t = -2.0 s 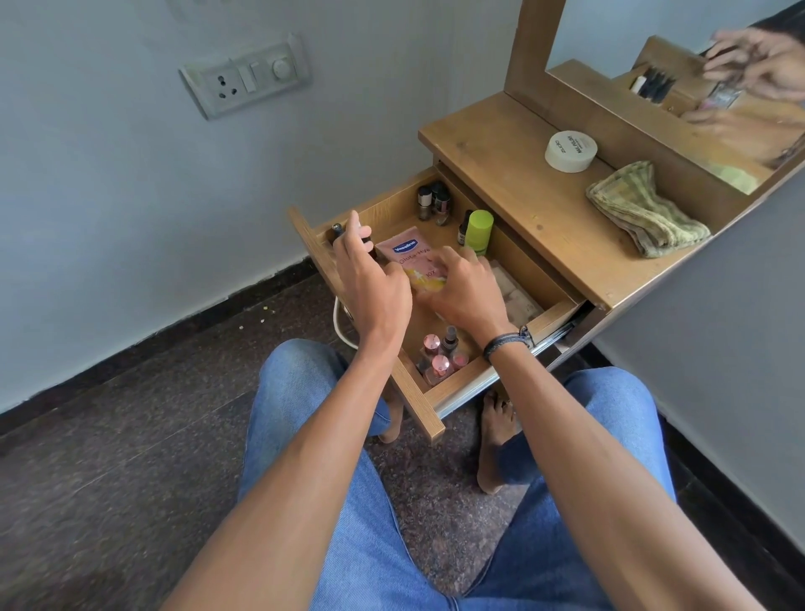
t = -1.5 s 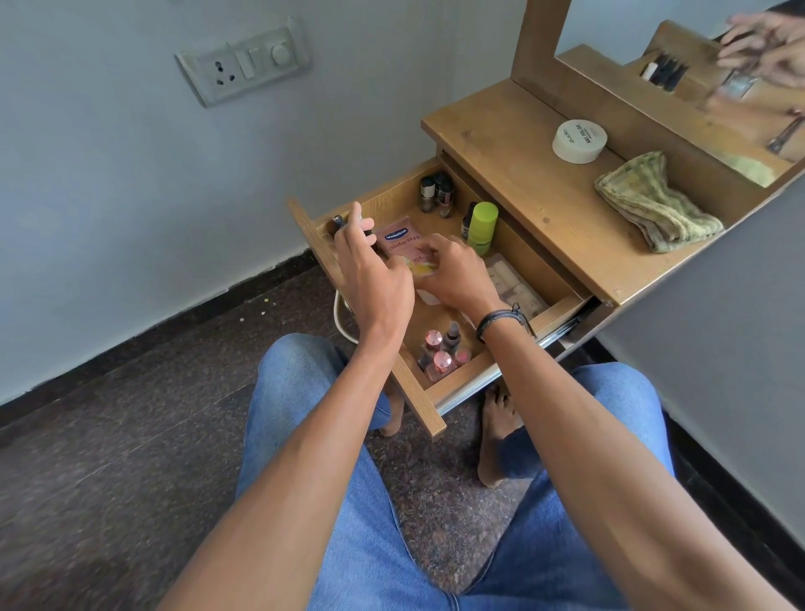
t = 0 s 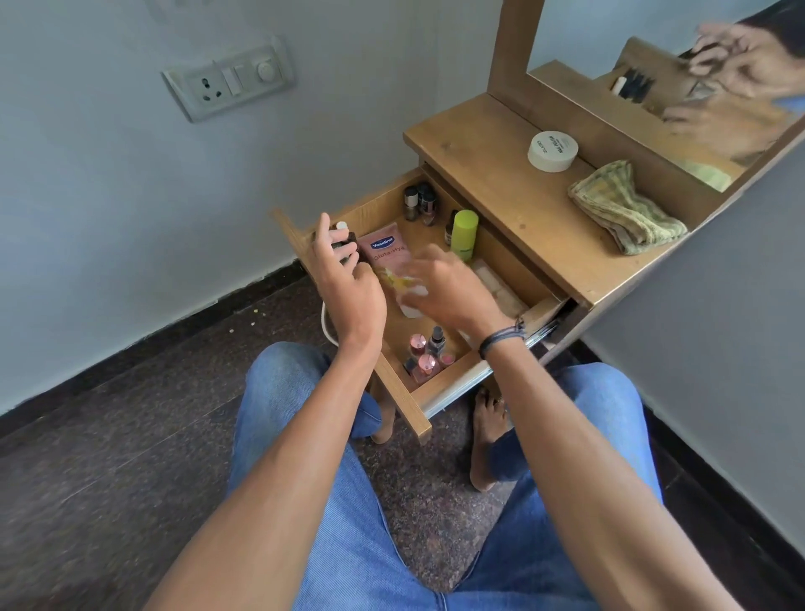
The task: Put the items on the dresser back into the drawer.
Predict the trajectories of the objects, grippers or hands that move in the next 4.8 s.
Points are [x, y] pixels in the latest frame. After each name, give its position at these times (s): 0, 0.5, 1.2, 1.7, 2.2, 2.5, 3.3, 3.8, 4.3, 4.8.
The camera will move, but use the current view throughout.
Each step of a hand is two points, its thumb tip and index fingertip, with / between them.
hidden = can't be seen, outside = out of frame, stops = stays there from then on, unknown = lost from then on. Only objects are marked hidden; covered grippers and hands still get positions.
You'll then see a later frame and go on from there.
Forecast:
pink Vaseline tube: [392, 262] [397, 272] [397, 292] [399, 297] [382, 289] stops
round white cream jar: [552, 151] [552, 151] [552, 151] [552, 151] [552, 151] [552, 151] [546, 149] [522, 165] [416, 229] [416, 253]
left hand: [355, 269]/[325, 219] [351, 267]/[320, 220] [354, 266]/[322, 219] [357, 265]/[324, 218] [360, 269]/[344, 221] [362, 271]/[373, 238] [439, 310]/[436, 329] [443, 313]/[447, 321] [427, 299]/[429, 304] [422, 293]/[416, 306]
right hand: [401, 298]/[397, 278] [404, 312]/[398, 297] [425, 327]/[413, 311] [421, 320]/[413, 310] [449, 290]/[445, 286] [455, 270]/[453, 268] [531, 171]/[546, 132] [515, 178]/[522, 157] [415, 240]/[408, 217] [419, 256]/[420, 253]

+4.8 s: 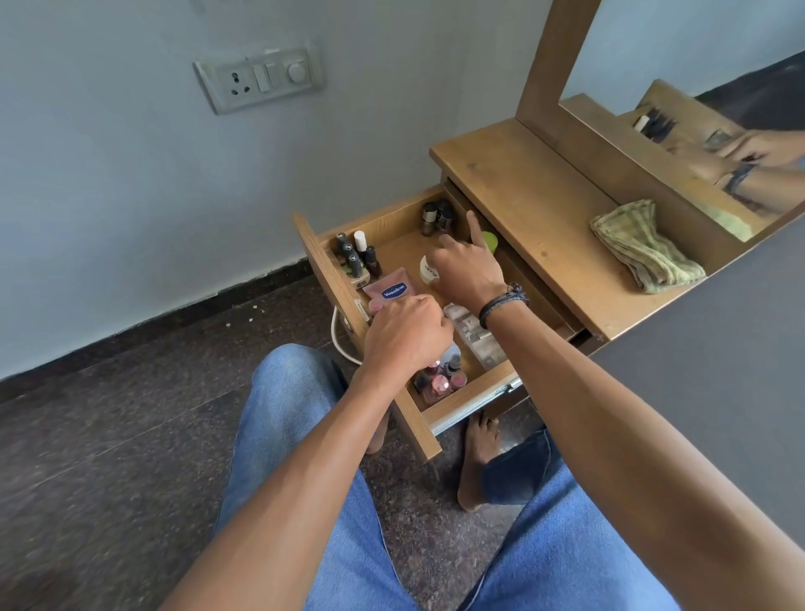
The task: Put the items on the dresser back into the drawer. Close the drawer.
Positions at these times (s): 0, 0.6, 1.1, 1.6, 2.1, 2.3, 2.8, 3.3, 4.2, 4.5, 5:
wooden dresser drawer: [431, 295] [431, 295] [431, 295] [431, 295] [431, 295] [431, 295] [431, 295] [434, 299] [474, 285] [482, 281] [500, 263]
left hand: [439, 311]/[430, 322] [426, 301]/[432, 315] [368, 285]/[380, 249] [366, 299]/[359, 249] [372, 320]/[329, 282] [371, 311]/[329, 284] [360, 325]/[338, 304] [357, 349]/[350, 311] [454, 310]/[457, 272] [473, 302]/[482, 262] [495, 295]/[506, 256]
right hand: [436, 273]/[437, 269] [474, 298]/[472, 300] [499, 304]/[493, 301] [499, 305]/[496, 306] [503, 299]/[502, 299] [500, 299]/[499, 299] [438, 410]/[452, 390] [419, 432]/[445, 390] [525, 363]/[586, 299] [553, 350]/[585, 298] [590, 344]/[588, 307]

